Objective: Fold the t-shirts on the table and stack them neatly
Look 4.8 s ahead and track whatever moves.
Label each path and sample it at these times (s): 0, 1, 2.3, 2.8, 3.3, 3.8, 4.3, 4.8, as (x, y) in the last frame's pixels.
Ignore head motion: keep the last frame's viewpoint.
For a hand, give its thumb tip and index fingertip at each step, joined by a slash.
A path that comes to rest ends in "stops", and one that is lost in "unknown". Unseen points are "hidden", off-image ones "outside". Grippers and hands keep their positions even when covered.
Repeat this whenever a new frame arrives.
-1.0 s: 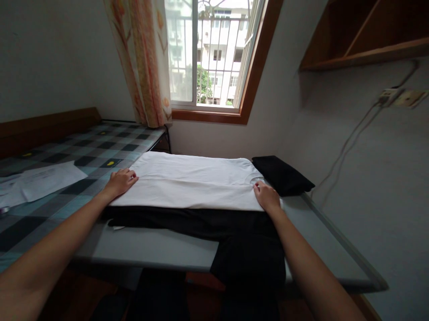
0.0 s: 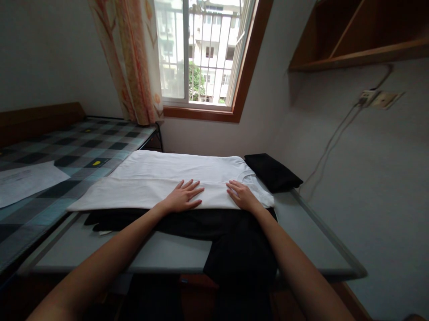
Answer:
right hand: (228, 191)/(225, 185) (241, 187)/(238, 184) (230, 192)/(227, 186) (230, 192)/(226, 186) unknown

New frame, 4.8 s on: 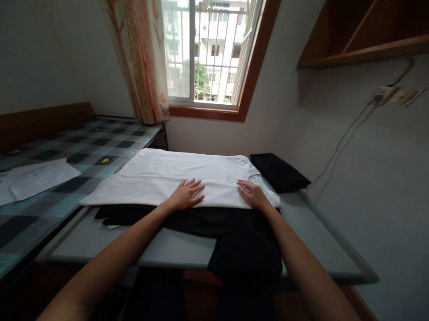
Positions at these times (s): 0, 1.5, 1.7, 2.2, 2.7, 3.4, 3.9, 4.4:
left hand: (204, 198)/(205, 187) (182, 183)/(183, 179) stops
right hand: (240, 188)/(235, 184) (250, 187)/(248, 183) stops

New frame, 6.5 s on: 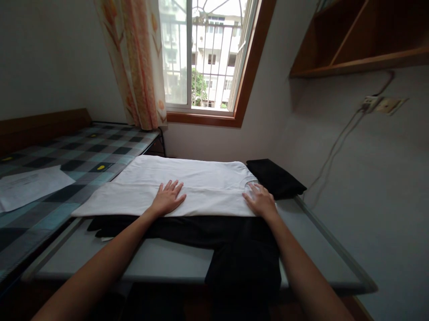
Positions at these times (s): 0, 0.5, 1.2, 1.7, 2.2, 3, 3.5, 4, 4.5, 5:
right hand: (246, 193)/(249, 184) (240, 199)/(243, 187) (238, 197)/(242, 189) (240, 194)/(244, 188) (245, 175)/(245, 169) (237, 164)/(238, 164) (232, 174)/(230, 168) (220, 181)/(216, 181) (221, 180)/(217, 178) (238, 171)/(239, 165)

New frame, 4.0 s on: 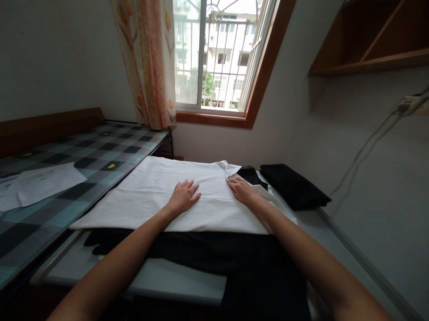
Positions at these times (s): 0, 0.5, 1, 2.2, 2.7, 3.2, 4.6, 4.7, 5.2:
right hand: (232, 187)/(227, 186) (234, 186)/(229, 183) (252, 176)/(253, 170) (241, 165)/(243, 165) (242, 163)/(244, 163) unknown

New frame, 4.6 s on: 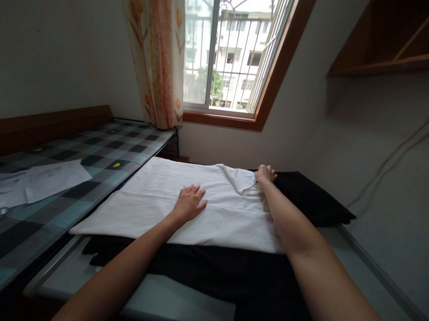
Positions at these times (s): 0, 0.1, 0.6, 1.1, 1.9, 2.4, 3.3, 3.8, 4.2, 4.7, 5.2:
left hand: (206, 201)/(205, 192) (206, 201)/(205, 192) (205, 201)/(205, 192) (206, 201)/(205, 192) (201, 199)/(205, 194) (203, 198)/(205, 194) (215, 171)/(214, 165) unknown
right hand: (258, 171)/(258, 169) (258, 169)/(259, 167) (255, 174)/(255, 173) (251, 157)/(251, 156) (251, 202)/(243, 185) (253, 194)/(247, 188) (259, 180)/(255, 179) (265, 179)/(259, 174) (259, 183)/(255, 176) (260, 176)/(254, 170) (258, 177)/(255, 172)

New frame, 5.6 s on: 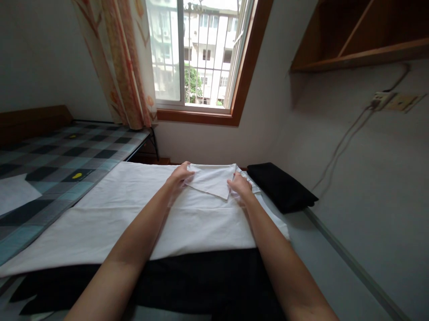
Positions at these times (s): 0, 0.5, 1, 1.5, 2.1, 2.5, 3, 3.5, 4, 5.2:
left hand: (193, 175)/(191, 165) (192, 179)/(193, 171) (208, 181)/(208, 174) (209, 181)/(208, 175) (210, 181)/(205, 172) (208, 179)/(204, 172) (195, 171)/(193, 167) (196, 172)/(193, 163) (199, 176)/(197, 166) (194, 171)/(193, 167)
right hand: (229, 182)/(233, 176) (231, 185)/(229, 184) (232, 189)/(231, 185) (226, 182)/(229, 177) (219, 177)/(225, 170) (220, 175)/(226, 169) (228, 173)/(231, 168) (230, 177)/(234, 167) (229, 177)/(233, 169) (229, 177)/(231, 171)

